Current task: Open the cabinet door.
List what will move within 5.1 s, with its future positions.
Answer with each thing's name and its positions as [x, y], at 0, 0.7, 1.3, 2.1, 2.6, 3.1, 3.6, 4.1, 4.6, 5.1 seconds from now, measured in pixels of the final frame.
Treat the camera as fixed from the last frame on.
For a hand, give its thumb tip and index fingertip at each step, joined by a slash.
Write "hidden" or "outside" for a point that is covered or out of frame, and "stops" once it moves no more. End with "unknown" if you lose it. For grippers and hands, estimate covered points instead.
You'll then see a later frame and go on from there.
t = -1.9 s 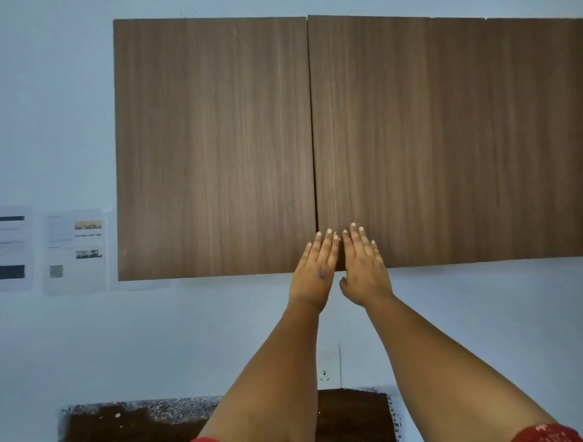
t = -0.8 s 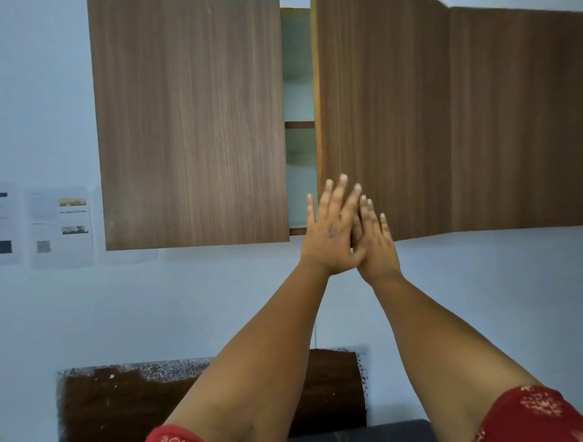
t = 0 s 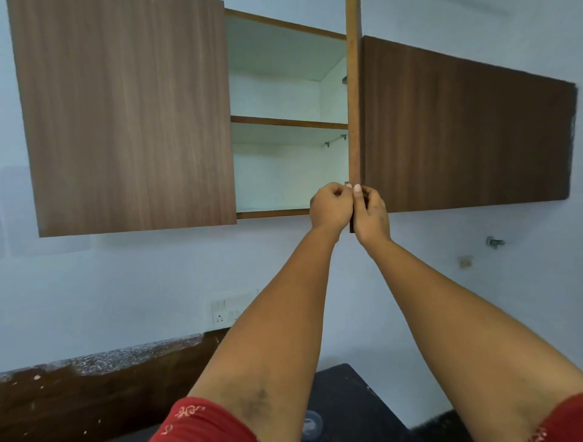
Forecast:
wooden cabinet door with white inner face: [356, 109] [396, 106] [410, 105] [392, 130] stops
wooden cabinet door with white inner face: [126, 109] [126, 109] [126, 109] [126, 109] [126, 109] [137, 126] [136, 123] [95, 101] outside outside
left hand: [347, 183]/[353, 197] [454, 183]/[447, 189] [513, 204]/[511, 199] [361, 188]/[339, 168] [238, 215]/[216, 192] [210, 215]/[195, 196] [212, 223]/[192, 201] [151, 227]/[146, 216] outside outside
right hand: [359, 186]/[359, 188] [467, 187]/[464, 189] [517, 194]/[516, 191] [374, 193]/[390, 174] [252, 218]/[267, 200] [218, 206]/[241, 195] [219, 208]/[233, 206] [164, 221]/[182, 216] outside outside

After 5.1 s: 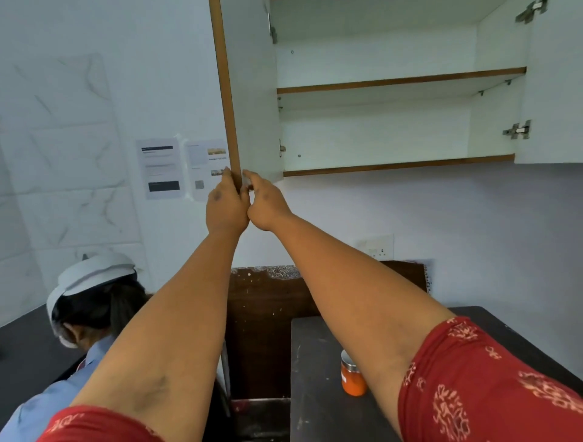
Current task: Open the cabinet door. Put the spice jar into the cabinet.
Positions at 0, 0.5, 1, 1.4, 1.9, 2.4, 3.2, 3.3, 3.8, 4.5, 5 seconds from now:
wooden cabinet door with white inner face: [250, 82] [264, 165] stops
steel-lidded glass jar of cloves: hidden [391, 390] [391, 390] [390, 388] [392, 354] [384, 307] [351, 263] [350, 260] [346, 250] [341, 175] [315, 152]
left hand: [241, 182]/[232, 174] [330, 235]/[305, 200] [385, 367]/[363, 341] [385, 383]/[379, 368] [373, 344]/[378, 352] [380, 302]/[386, 308] [343, 261]/[344, 260] [342, 259]/[342, 255] [342, 253]/[337, 247] [333, 182]/[330, 180] [313, 158]/[311, 161]
right hand: [251, 201]/[246, 170] [366, 246]/[364, 225] [424, 357]/[428, 342] [384, 392]/[392, 359] [388, 337]/[404, 331] [377, 294]/[390, 301] [361, 261]/[354, 263] [360, 260]/[360, 261] [346, 258]/[354, 251] [336, 185]/[351, 174] [312, 164]/[325, 151]

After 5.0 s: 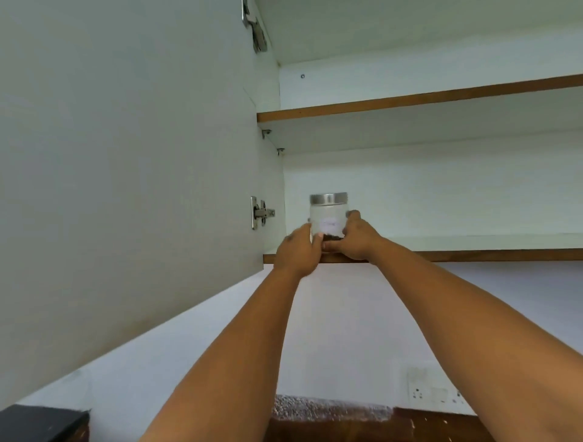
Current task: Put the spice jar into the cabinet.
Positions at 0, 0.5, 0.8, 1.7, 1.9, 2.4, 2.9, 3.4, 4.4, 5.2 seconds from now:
steel-lidded glass jar of cloves: [329, 219] [306, 221] [295, 222] stops
steel-lidded glass jar of red chilli powder: outside outside outside outside outside outside outside outside outside [377, 306]
left hand: [320, 231]/[318, 235] [297, 244]/[299, 253] [296, 244]/[300, 254] [301, 245]/[302, 251] [321, 297]/[313, 274] outside outside outside outside [353, 305]/[351, 290]
right hand: [318, 243]/[346, 218] [300, 239]/[322, 226] [298, 236]/[314, 228] [303, 238]/[328, 235] [323, 280]/[335, 248] outside outside outside outside [353, 325]/[393, 291]

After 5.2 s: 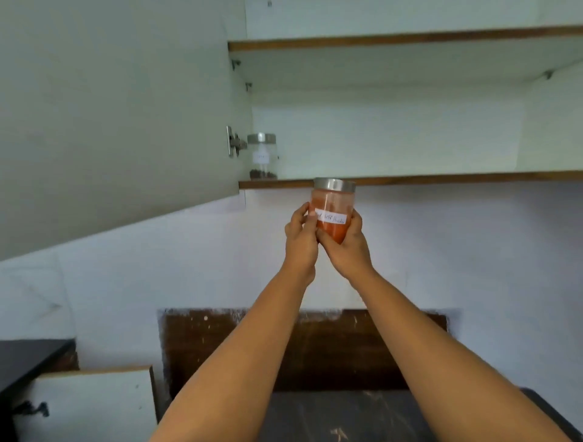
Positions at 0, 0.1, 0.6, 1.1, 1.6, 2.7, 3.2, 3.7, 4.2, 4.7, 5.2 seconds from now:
steel-lidded glass jar of red chilli powder: [332, 210] [329, 174] [307, 157] [297, 159] stops
steel-lidded glass jar of black pepper: outside outside outside outside outside outside outside outside [376, 401] [370, 374] [373, 355]
left hand: [314, 213]/[313, 206] [309, 176]/[307, 170] [296, 177]/[280, 188] [296, 177]/[278, 186] [297, 177]/[280, 184] [316, 259]/[301, 234] outside outside [364, 381]/[382, 390] [369, 362]/[350, 360] [348, 344]/[353, 343]
right hand: [314, 227]/[344, 205] [312, 193]/[342, 173] [294, 177]/[315, 164] [284, 178]/[305, 167] [282, 177]/[311, 159] [356, 260]/[366, 244] outside outside [392, 370]/[360, 382] [391, 358]/[367, 362] [398, 328]/[365, 332]

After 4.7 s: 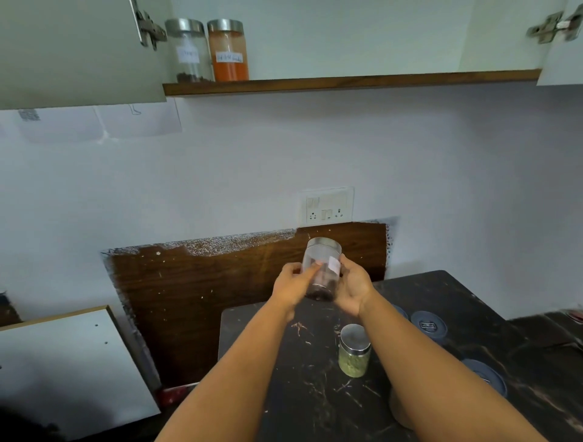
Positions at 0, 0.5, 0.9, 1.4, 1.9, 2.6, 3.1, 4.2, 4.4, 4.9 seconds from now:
steel-lidded glass jar of black pepper: [322, 268] [323, 251] [316, 222] [297, 46] [281, 52] [265, 54] stops
steel-lidded glass jar of green fennel seeds: [354, 350] [354, 350] [354, 350] hidden hidden hidden hidden [351, 340] [340, 327] [323, 296]
left hand: [320, 260]/[304, 263] [301, 248]/[306, 247] [294, 223]/[301, 224] [269, 51]/[274, 47] [270, 74]/[261, 88] [271, 75]/[260, 86] [277, 110]/[259, 78] [338, 363]/[315, 333] [353, 360]/[321, 318] [325, 294]/[312, 300]
right hand: [340, 255]/[319, 262] [346, 228]/[317, 236] [302, 231]/[321, 220] [282, 65]/[316, 33] [266, 72]/[288, 62] [255, 77]/[277, 70] [288, 88]/[294, 78] [340, 344]/[359, 320] [327, 320]/[354, 311] [348, 286]/[345, 297]

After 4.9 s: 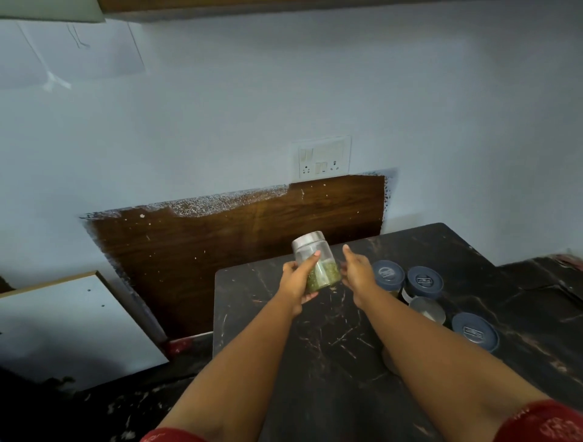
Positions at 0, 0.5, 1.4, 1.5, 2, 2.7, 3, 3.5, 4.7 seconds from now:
steel-lidded glass jar of green fennel seeds: [316, 261] [313, 268] [306, 252] [306, 247] [313, 84] outside outside outside outside
left hand: [319, 256]/[306, 262] [302, 251]/[296, 260] [285, 240]/[301, 244] [283, 235]/[300, 239] [285, 78]/[279, 80] outside outside outside [307, 120]/[277, 91]
right hand: [344, 246]/[340, 258] [325, 251]/[312, 261] [333, 224]/[302, 238] [337, 219]/[304, 231] [285, 110]/[308, 98] outside outside outside [319, 84]/[343, 44]

